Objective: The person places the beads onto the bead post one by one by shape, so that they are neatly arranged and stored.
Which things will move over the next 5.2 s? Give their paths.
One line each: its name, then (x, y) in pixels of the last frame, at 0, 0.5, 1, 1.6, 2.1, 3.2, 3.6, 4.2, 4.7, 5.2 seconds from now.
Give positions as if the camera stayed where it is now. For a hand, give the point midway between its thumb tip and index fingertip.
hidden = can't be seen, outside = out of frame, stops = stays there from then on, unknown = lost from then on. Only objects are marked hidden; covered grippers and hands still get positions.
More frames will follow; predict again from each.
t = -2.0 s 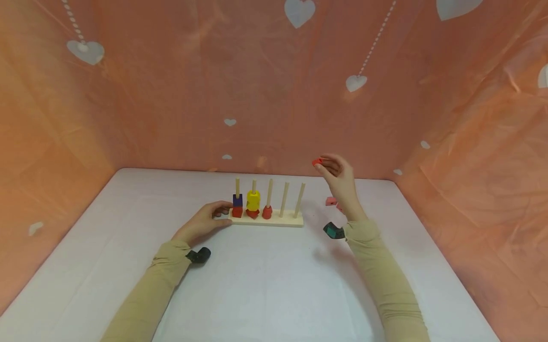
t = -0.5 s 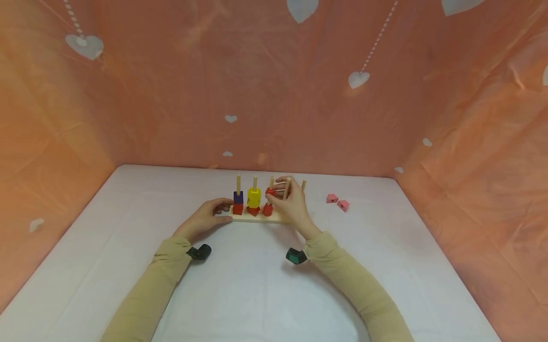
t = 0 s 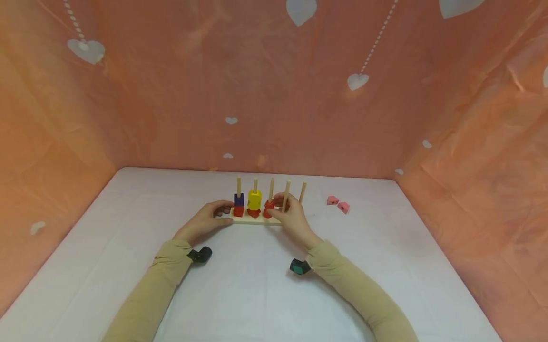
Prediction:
pink trapezoid bead: (343, 207) (343, 207) hidden hidden (343, 206) (341, 209) (342, 194) (316, 177) (295, 175) (287, 179)
right hand: (267, 205) (286, 213) (323, 199) (340, 200) (342, 206) (339, 211) (341, 196) (317, 179) (297, 176) (287, 178)

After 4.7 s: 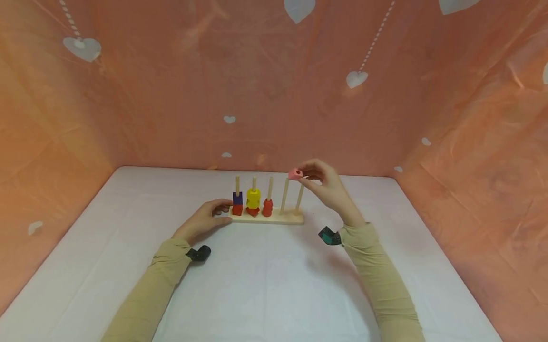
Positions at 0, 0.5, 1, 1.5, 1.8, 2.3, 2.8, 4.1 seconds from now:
pink trapezoid bead: (295, 174) (286, 177) (285, 190) (282, 208) stops
right hand: (296, 174) (286, 177) (284, 189) (281, 208) (281, 211) (306, 200) (333, 189) (328, 200)

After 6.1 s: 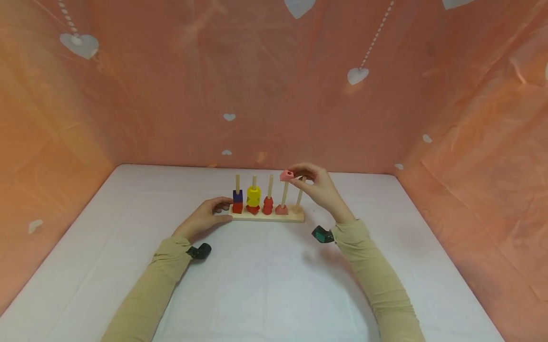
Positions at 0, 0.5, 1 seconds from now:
pink trapezoid bead: (287, 176) (285, 187) (282, 205)
right hand: (286, 175) (284, 187) (283, 204)

